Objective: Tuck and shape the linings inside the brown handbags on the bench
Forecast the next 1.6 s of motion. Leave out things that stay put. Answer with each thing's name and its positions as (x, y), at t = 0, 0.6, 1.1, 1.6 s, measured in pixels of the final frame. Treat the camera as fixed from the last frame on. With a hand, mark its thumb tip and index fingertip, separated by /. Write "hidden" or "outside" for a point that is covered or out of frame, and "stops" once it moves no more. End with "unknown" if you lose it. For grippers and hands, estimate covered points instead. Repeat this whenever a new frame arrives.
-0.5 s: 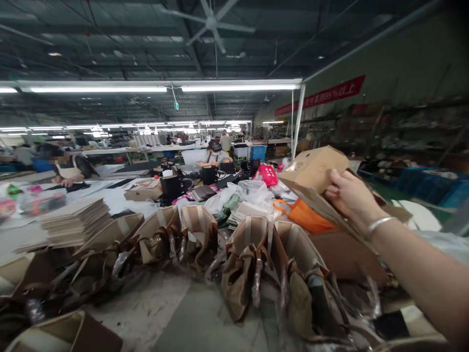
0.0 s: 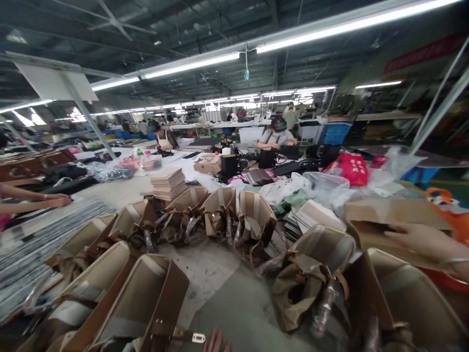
tan cardboard box: outside (402, 251) stops

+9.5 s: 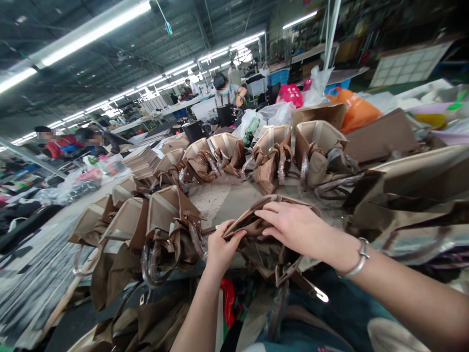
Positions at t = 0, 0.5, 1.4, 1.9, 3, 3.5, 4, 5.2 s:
brown handbag with fabric lining: (271, 241) (269, 240) (275, 237) (275, 234) (274, 234) (277, 235) stops
left hand: (243, 231)/(239, 223) (243, 230)/(242, 224) (244, 226)/(245, 223) (243, 222)/(244, 220) (243, 221)/(245, 223) (256, 210)/(252, 206) (253, 203)/(251, 208) (262, 196)/(259, 198)
right hand: (268, 228)/(260, 217) (261, 211)/(267, 214) (260, 205)/(266, 208) (262, 203)/(268, 207) (259, 202)/(264, 203) (260, 199)/(264, 200) (273, 193)/(275, 193) (278, 190)/(282, 192)

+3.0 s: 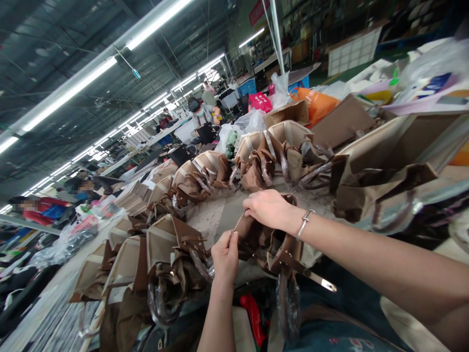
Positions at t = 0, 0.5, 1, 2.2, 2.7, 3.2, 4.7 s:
brown handbag with fabric lining: (268, 240) (271, 239) (270, 238) (271, 236) (271, 236) (272, 234) (258, 237)
left hand: (236, 234)/(240, 235) (246, 220)/(243, 217) (243, 214)/(242, 219) (249, 205)/(248, 208) (252, 206)/(249, 209) (254, 199)/(253, 202) (222, 230)/(223, 240)
right hand: (246, 212)/(252, 212) (247, 209)/(251, 209) (257, 201)/(259, 200) (261, 196)/(265, 197) (259, 193)/(264, 194) (263, 194)/(266, 190) (289, 201)/(267, 182)

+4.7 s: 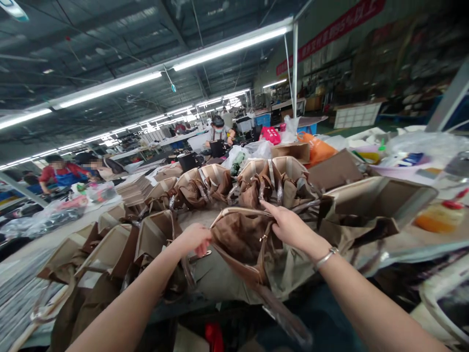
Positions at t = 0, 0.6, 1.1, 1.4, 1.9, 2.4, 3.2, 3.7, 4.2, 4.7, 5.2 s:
brown handbag with fabric lining: (243, 248) (254, 246) (252, 246) (252, 248) (252, 249) (252, 249) (251, 249) (251, 249) (247, 251) stops
left hand: (212, 235)/(211, 244) (242, 231)/(240, 219) (238, 218)/(237, 221) (238, 215)/(238, 217) (237, 215)/(236, 218) (238, 215)/(237, 218) (238, 214)/(237, 217) (242, 215)/(240, 218) (242, 222)/(238, 221) (239, 215)/(235, 218) (238, 214)/(234, 218)
right hand: (277, 222)/(262, 201) (253, 217)/(249, 205) (253, 215)/(251, 215) (254, 215)/(254, 219) (250, 218)/(249, 216) (251, 215)/(252, 221) (249, 216)/(251, 221) (247, 220)/(251, 220) (251, 217)/(255, 222) stops

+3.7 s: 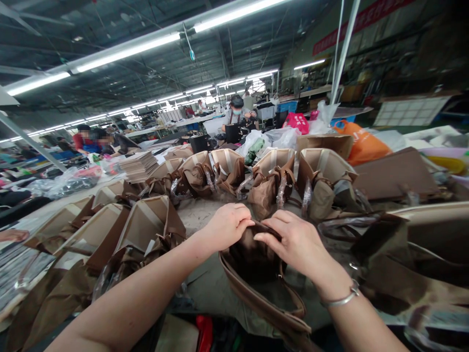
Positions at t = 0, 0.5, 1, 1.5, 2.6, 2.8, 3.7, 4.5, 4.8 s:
brown handbag with fabric lining: (261, 276) (255, 277) (252, 277) (251, 280) (275, 279) (270, 275) (261, 279) (262, 281) (265, 280)
left hand: (254, 222)/(250, 225) (253, 232)/(247, 229) (250, 222)/(244, 224) (249, 220)/(242, 223) (255, 224)/(254, 214) (249, 221)/(248, 215) (243, 218)/(246, 213) (246, 211)/(242, 214) (246, 209)/(243, 212)
right hand: (262, 231)/(266, 232) (267, 228)/(272, 235) (271, 227)/(278, 236) (267, 228)/(276, 236) (285, 230)/(291, 239) (281, 230)/(286, 232) (259, 217)/(269, 224) (254, 226)/(266, 223) (252, 216)/(264, 219)

